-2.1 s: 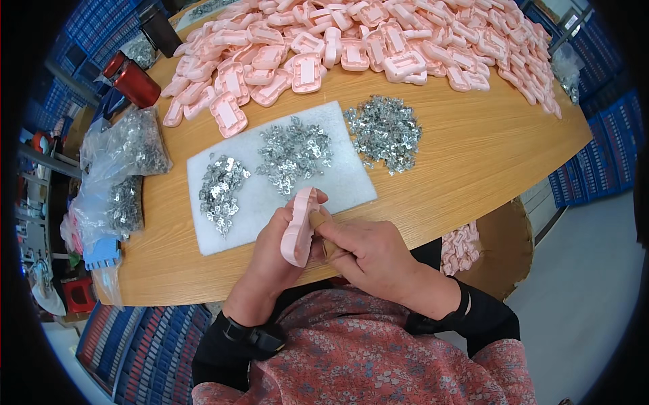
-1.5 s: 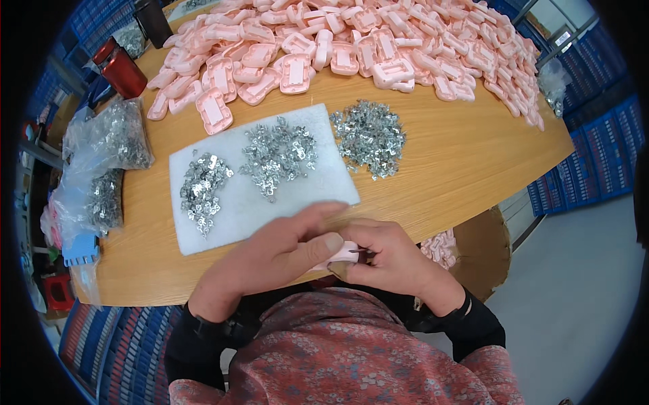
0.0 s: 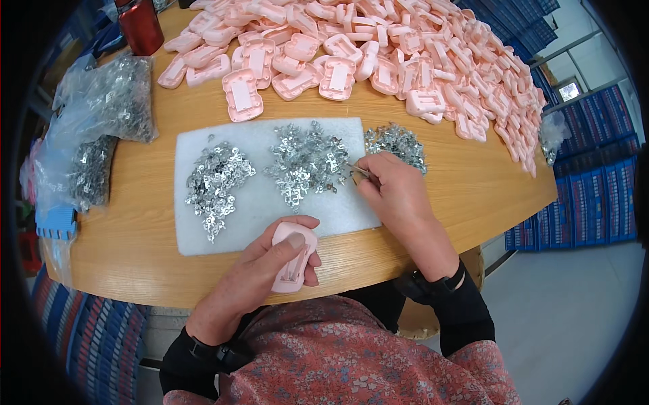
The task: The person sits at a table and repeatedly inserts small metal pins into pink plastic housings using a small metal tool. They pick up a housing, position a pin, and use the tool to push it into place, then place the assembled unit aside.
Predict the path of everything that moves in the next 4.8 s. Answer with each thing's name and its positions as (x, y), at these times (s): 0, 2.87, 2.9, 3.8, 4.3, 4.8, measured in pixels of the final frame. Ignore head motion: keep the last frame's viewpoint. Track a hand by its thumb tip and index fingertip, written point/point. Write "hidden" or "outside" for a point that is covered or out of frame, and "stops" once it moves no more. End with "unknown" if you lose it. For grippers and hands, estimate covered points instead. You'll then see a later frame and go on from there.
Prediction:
pink plastic housing: (292, 257) (330, 257) (330, 255) (285, 259) (273, 282) (251, 278)
small screwdriver: (363, 173) (370, 205) (372, 205) (382, 207) (331, 202) (257, 165)
left hand: (299, 236)/(316, 226) (318, 240)/(326, 217) (317, 239)/(326, 216) (290, 232)/(322, 228) (258, 269)/(268, 241) (237, 269)/(263, 232)
right hand: (362, 179)/(361, 170) (339, 227)/(335, 226) (340, 225)/(335, 224) (357, 223)/(353, 213) (318, 212)/(314, 195) (265, 173)/(268, 164)

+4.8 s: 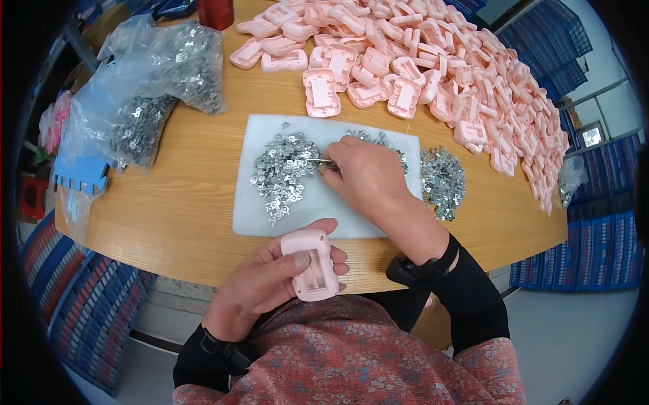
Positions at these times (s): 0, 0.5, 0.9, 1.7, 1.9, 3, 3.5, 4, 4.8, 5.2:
pink plastic housing: (310, 265) (300, 240) (321, 243) (342, 256) (350, 256) (323, 261) (350, 251) (345, 233) (337, 226) (299, 230)
small screwdriver: (324, 161) (373, 179) (382, 213) (388, 205) (395, 208) (378, 227) (390, 222) (391, 198) (356, 192) (339, 190)
small metal contact clip: hidden (342, 194) (350, 217) (357, 230) hidden hidden hidden hidden hidden hidden
left hand: (304, 253)/(325, 224) (292, 216)/(321, 204) (300, 207)/(340, 207) (336, 223)/(360, 216) (348, 242)/(350, 215) (327, 240)/(356, 243) (353, 238)/(356, 212) (330, 195)/(352, 184) (317, 193)/(328, 179) (275, 196)/(291, 183)
right hand: (331, 169)/(335, 162) (355, 194)/(358, 197) (361, 228)/(368, 220) (362, 229)/(351, 224) (365, 231)/(356, 229) (358, 251)/(354, 234) (365, 243)/(362, 220) (393, 214)/(385, 206) (353, 230)/(345, 199) (359, 210)/(345, 184)

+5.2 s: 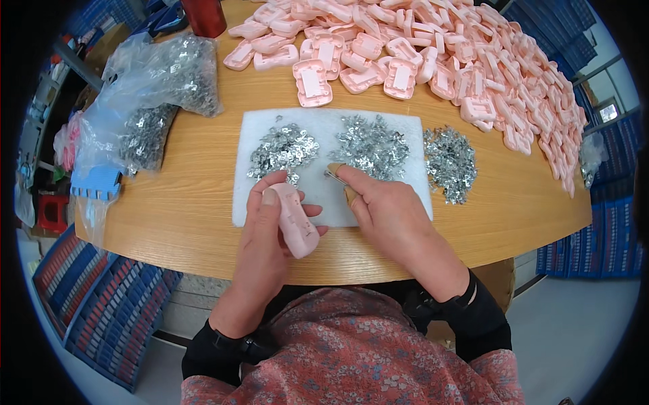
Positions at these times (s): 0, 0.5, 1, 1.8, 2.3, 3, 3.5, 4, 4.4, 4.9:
pink plastic housing: (294, 220) (277, 228) (277, 228) (276, 229) (275, 231) (273, 231) (313, 239) (324, 236) (325, 232) (336, 241)
small screwdriver: (336, 177) (349, 206) (329, 190) (337, 191) (324, 179) (334, 177) (361, 216) (360, 220) (347, 230) (378, 192)
small metal contact clip: (328, 173) (327, 212) (311, 184) (326, 189) hidden hidden hidden hidden hidden hidden
left hand: (264, 186)/(286, 174) (247, 195)/(278, 181) (250, 197)/(280, 182) (250, 197)/(281, 183) (247, 198)/(278, 184) (242, 199)/(276, 183) (286, 201)/(330, 192) (299, 201)/(340, 191) (297, 197)/(336, 189) (312, 204)/(343, 196)
right hand: (358, 197)/(341, 171) (366, 214)/(346, 195) (336, 203)/(333, 189) (366, 211)/(346, 190) (334, 190)/(338, 180) (342, 187)/(341, 179) (349, 226)/(337, 210) (353, 228)/(352, 215) (351, 237)/(347, 215) (356, 211)/(356, 217)

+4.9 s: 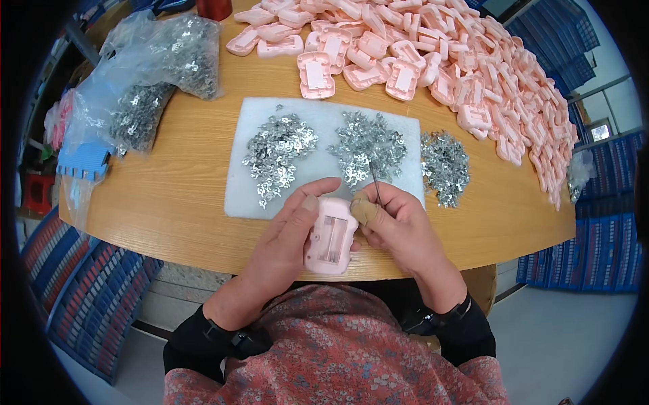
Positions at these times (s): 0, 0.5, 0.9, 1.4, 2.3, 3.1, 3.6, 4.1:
pink plastic housing: (332, 236) (332, 233) (301, 226) (305, 243) (443, 295) hidden hidden hidden
pink plastic housing: (403, 80) (403, 80) (403, 80) (403, 80) (403, 80) (407, 78) (446, 140) (449, 228)
small screwdriver: (376, 188) (369, 192) (388, 183) (364, 201) hidden hidden hidden (477, 227)
left hand: (310, 196)/(340, 191) (327, 223)/(337, 191) (306, 203)/(328, 190) (313, 214)/(342, 219) (415, 259)/(414, 263) (407, 97)/(391, 80) (421, 130)/(410, 141) (426, 223)/(423, 213)
right hand: (354, 206)/(352, 213) (352, 209)/(350, 219) (362, 201)/(352, 197) (343, 222)/(338, 214) (466, 291)/(456, 292) (475, 243)/(471, 235) (475, 214)/(470, 203) (457, 230)/(450, 217)

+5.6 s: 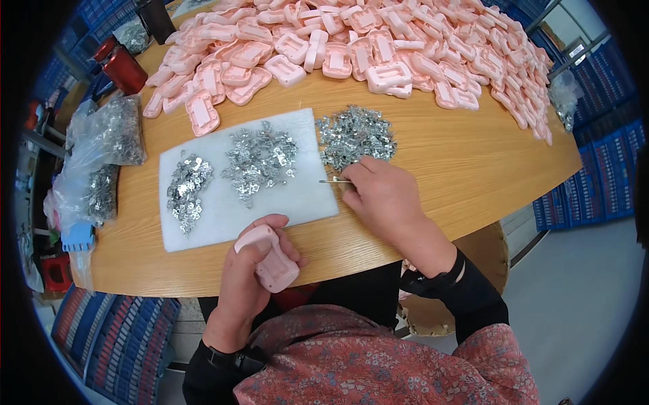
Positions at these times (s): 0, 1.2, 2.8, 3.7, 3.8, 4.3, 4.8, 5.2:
pink plastic housing: (269, 259) (296, 314) (291, 243) (295, 242) (297, 241) (295, 240) (301, 256) (297, 263)
small screwdriver: (338, 181) (361, 247) (360, 223) (328, 217) (328, 215) (344, 217) (339, 213) (337, 218)
small metal contact plate: hidden (327, 257) (332, 232) (317, 226) (315, 225) hidden hidden hidden
left hand: (263, 242)/(282, 218) (278, 250)/(310, 244) (306, 223)/(329, 214) (305, 225)/(326, 214) (308, 228)/(327, 216) (297, 218)/(324, 209) (306, 240)/(320, 219) (301, 246)/(316, 220)
right hand: (350, 188)/(354, 183) (335, 267)/(338, 261) (346, 241)/(339, 230) (332, 237)/(335, 222) (331, 235)/(334, 221) (334, 229)/(335, 213) (327, 237)/(324, 225) (324, 240)/(319, 224)

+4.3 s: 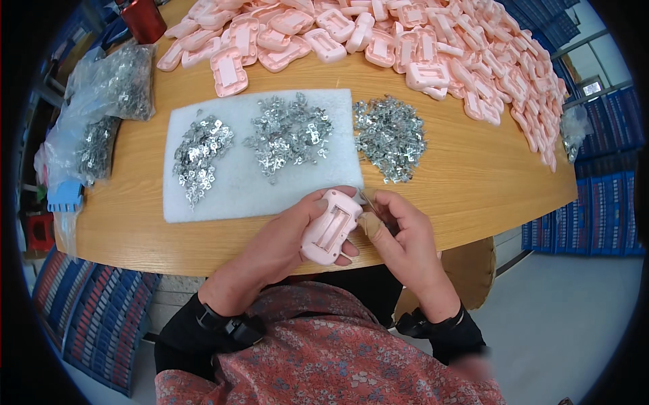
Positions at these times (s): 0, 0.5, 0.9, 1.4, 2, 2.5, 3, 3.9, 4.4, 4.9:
pink plastic housing: (331, 227) (338, 243) (332, 251) (308, 223) (299, 219) (316, 211) (320, 261) (242, 258) (241, 255) (234, 245)
small screwdriver: (374, 208) (371, 203) (370, 208) (388, 214) (367, 237) (364, 266) (379, 258) (262, 123) (241, 114) (252, 145)
left hand: (323, 201)/(349, 196) (330, 226)/(346, 206) (326, 232)/(343, 207) (311, 207)/(337, 192) (306, 192)/(334, 190) (313, 196)/(322, 176) (321, 245)/(340, 218) (232, 232)/(278, 229) (228, 228)/(273, 223) (232, 241)/(264, 214)
right hand: (363, 219)/(364, 202) (355, 226)/(352, 213) (355, 229)/(349, 212) (361, 218)/(355, 201) (346, 234)/(337, 204) (333, 254)/(338, 220) (350, 270)/(351, 253) (258, 132)/(257, 117) (240, 128)/(247, 115) (250, 153)/(255, 144)

